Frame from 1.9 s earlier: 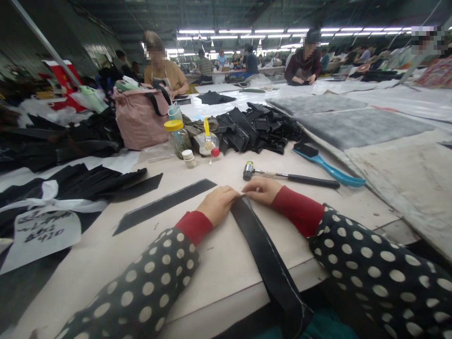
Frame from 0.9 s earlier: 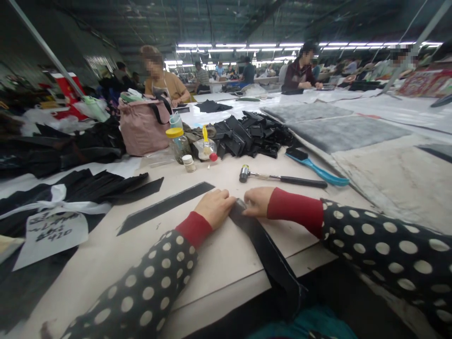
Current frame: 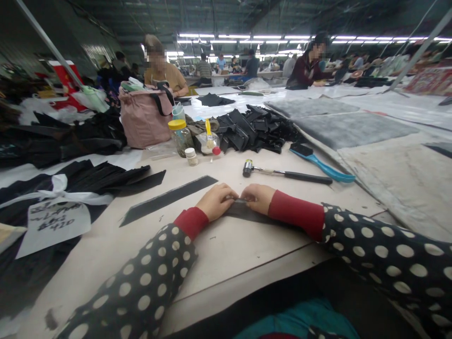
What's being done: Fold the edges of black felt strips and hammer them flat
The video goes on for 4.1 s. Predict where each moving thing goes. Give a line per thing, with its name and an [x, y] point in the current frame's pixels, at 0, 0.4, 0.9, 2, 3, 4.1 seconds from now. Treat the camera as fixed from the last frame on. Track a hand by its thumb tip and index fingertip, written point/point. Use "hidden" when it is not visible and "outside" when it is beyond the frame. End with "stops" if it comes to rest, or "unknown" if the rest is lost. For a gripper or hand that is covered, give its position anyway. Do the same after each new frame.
black felt strip with folded edges: [260, 216] [245, 215] [260, 222] [262, 205] [254, 207] [262, 205]
small mallet with black handle: [285, 174] [285, 174] [285, 174] [282, 171] [272, 204] [306, 174]
left hand: [232, 201]/[238, 199] [231, 202]/[237, 205] [232, 210]/[239, 208] [220, 205]/[227, 201] [218, 208]/[226, 203] [217, 199]/[218, 196]
right hand: [249, 204]/[242, 201] [247, 206]/[243, 209] [256, 211]/[246, 209] [295, 181]/[293, 177] [300, 221]/[284, 203] [325, 192]/[313, 176]

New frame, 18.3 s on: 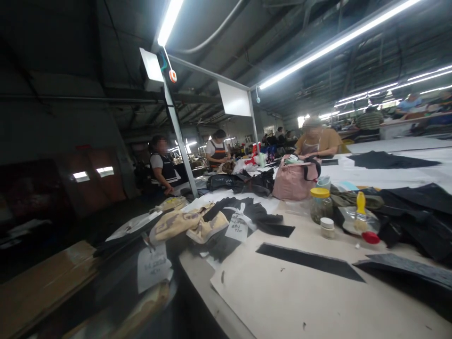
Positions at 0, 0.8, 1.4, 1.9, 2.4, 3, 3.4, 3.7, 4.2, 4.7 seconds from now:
flat black strip with angled ends: [307, 261] [307, 261] [309, 259] [320, 261] [290, 276] [301, 281] [327, 291] [331, 306] [331, 325] [335, 328]
black felt strip with grey glued edges: hidden [349, 329] [352, 327] [348, 335] [341, 338] stops

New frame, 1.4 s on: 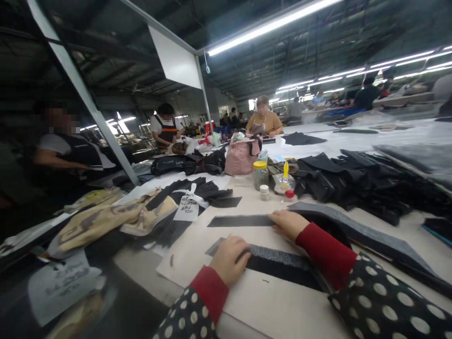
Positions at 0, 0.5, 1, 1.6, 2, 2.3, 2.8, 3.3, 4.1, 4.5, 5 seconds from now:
flat black strip with angled ends: [251, 221] [258, 221] [233, 241] [243, 242] [260, 243] [263, 252] [263, 266] [265, 266] [256, 263] stops
black felt strip with grey glued edges: [274, 263] [271, 270] [265, 276] [265, 276] [265, 276] [265, 276] [265, 276] [265, 276] [270, 258] [269, 257] [262, 255]
left hand: [249, 254]/[254, 250] [251, 258]/[254, 257] [234, 230]/[249, 231] [232, 231]/[238, 228] [218, 234]/[218, 234] [215, 245]/[215, 246] [217, 252]/[211, 255] [217, 254]/[211, 257] [219, 253]/[212, 255] [219, 253]/[216, 249] [213, 257]/[220, 255]
right hand: [276, 226]/[274, 223] [278, 222]/[274, 228] [248, 264]/[242, 272] [257, 246]/[260, 248] [292, 242]/[301, 249] [296, 252]/[310, 262] [295, 264]/[313, 271] [296, 263]/[313, 270] [301, 270]/[309, 270] [301, 271]/[309, 272] [306, 282]/[298, 284]

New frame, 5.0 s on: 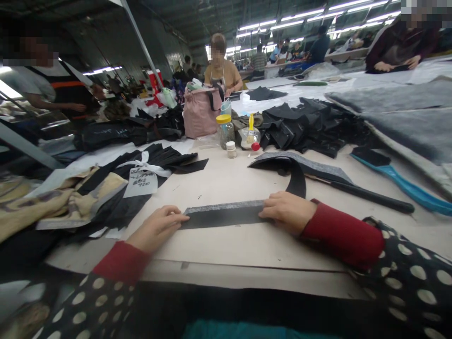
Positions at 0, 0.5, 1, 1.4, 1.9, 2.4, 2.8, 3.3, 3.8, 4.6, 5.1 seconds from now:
flat black strip with angled ends: [227, 217] [243, 217] [225, 216] [222, 216] [223, 216] [222, 216] [220, 216] [213, 220] [213, 219] [214, 217] [212, 214]
black felt strip with grey glued edges: [227, 207] [239, 210] [220, 207] [229, 204] [235, 204] [231, 204] [227, 205] [216, 210] [214, 209] [218, 203] [213, 204]
left hand: [180, 224]/[189, 220] [237, 210]/[244, 210] [268, 212]/[268, 211] [271, 214]/[273, 212] [272, 219]/[278, 218] [269, 216]/[277, 216] [269, 217]/[277, 214] [269, 216]/[277, 214] [267, 217]/[274, 213] [266, 211]/[273, 208] [267, 210]/[271, 206]
right hand: [269, 218]/[263, 222] [268, 220]/[262, 226] [282, 191]/[280, 194] [282, 207]/[279, 206] [283, 208]/[279, 206] [280, 201]/[276, 205] [278, 203]/[283, 211] [286, 215]/[277, 213] [283, 218]/[278, 218] [289, 223]/[284, 225] [292, 226]/[285, 223]

